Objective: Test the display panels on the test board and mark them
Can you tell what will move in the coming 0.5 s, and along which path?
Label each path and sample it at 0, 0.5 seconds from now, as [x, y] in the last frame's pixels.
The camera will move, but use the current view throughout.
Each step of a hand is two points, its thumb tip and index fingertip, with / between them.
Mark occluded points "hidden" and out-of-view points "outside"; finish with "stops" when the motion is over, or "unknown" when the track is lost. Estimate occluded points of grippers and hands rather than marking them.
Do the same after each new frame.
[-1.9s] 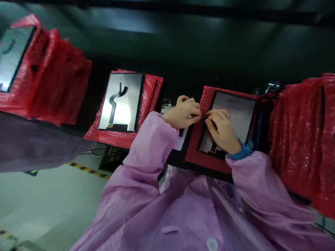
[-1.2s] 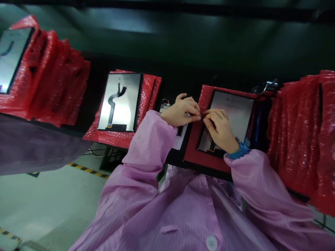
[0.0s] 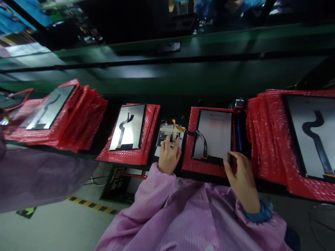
left hand: [180, 147]/[180, 139] [194, 156]/[196, 147]

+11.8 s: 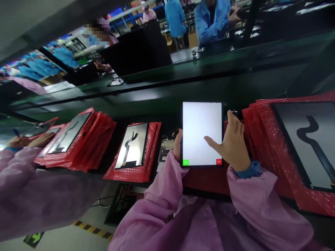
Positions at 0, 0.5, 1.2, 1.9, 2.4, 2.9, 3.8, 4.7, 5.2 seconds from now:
display panel with black flex cable: [202, 134] [206, 137] [199, 136] [198, 137] [198, 137] [203, 143] [201, 137] [203, 137] [201, 136]
clear protective film: hidden hidden hidden hidden hidden hidden [204, 158] [208, 125] [206, 137]
left hand: [182, 129]/[199, 128] [182, 134]/[197, 132] [175, 131]/[194, 130] [171, 134]/[186, 127] [170, 136]/[188, 132] [173, 140]/[188, 138] [171, 131]/[195, 129] [178, 131]/[198, 130] [176, 129]/[194, 129]
right hand: [204, 137]/[227, 111] [201, 142]/[198, 136] [198, 181]/[204, 156] [184, 144]/[180, 126] [197, 155]/[194, 142] [238, 115]/[239, 108] [223, 157]/[220, 161] [217, 110]/[220, 118] [221, 126]/[214, 122]

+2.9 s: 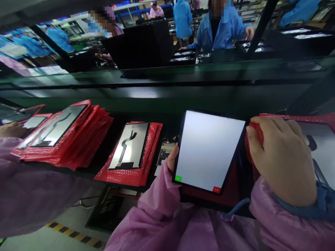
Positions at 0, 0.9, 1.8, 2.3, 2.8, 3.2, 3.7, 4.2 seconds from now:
display panel with black flex cable: [208, 152] [206, 145] [206, 144] [204, 143] [204, 140] [204, 140] [206, 144] [204, 151]
clear protective film: hidden [215, 170] [220, 137] [213, 146] [226, 150] [226, 160] [216, 149] hidden
left hand: [178, 146]/[193, 144] [175, 136]/[199, 136] [182, 136]/[202, 137] [181, 134]/[198, 135] [178, 135]/[194, 134] [178, 135]/[193, 134] [182, 135]/[194, 134] [210, 145]/[214, 139]
right hand: [251, 130]/[251, 122] [237, 172]/[232, 175] [231, 123]/[234, 131] [229, 137]/[223, 132] [224, 143]/[217, 139] [249, 135]/[251, 135] [231, 132]/[234, 126] [225, 139]/[219, 124]

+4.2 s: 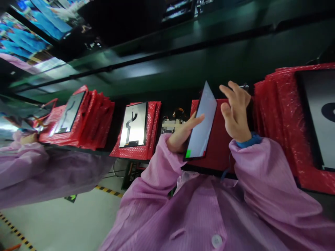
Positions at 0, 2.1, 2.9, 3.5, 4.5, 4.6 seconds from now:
display panel with black flex cable: [203, 123] hidden [213, 132] stops
orange ribbon cable: hidden [178, 117] [178, 117] [183, 118] [183, 126] [183, 126]
left hand: [207, 114]/[213, 108] [191, 153]/[194, 142] [190, 153]/[191, 139] [187, 119]/[188, 115] [184, 127]/[181, 130] [184, 126]/[181, 130]

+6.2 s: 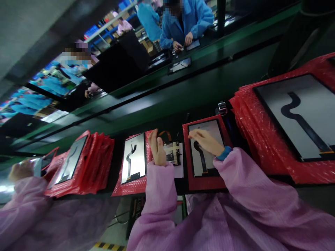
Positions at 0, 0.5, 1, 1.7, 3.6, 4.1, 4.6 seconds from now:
display panel with black flex cable: [207, 148] [206, 147] [206, 145] [142, 159] [136, 162] stops
red bubble wrap sleeve: [207, 153] [206, 153] [206, 151] [145, 163] [135, 168] stops
display panel with black flex cable: [298, 116] [298, 116] [298, 116] [298, 116] [298, 116] [294, 127] [211, 149]
red bubble wrap sleeve: [295, 122] [295, 122] [295, 122] hidden outside [323, 139] [217, 157]
left hand: [158, 140]/[159, 131] [202, 172]/[195, 154] [206, 175]/[193, 152] [131, 173]/[130, 167] [273, 132]/[263, 136] [261, 131]/[251, 128] [196, 158]/[192, 151]
right hand: [190, 132]/[192, 140] [217, 119]/[220, 119] [216, 115]/[221, 112] [193, 136]/[197, 124] unknown

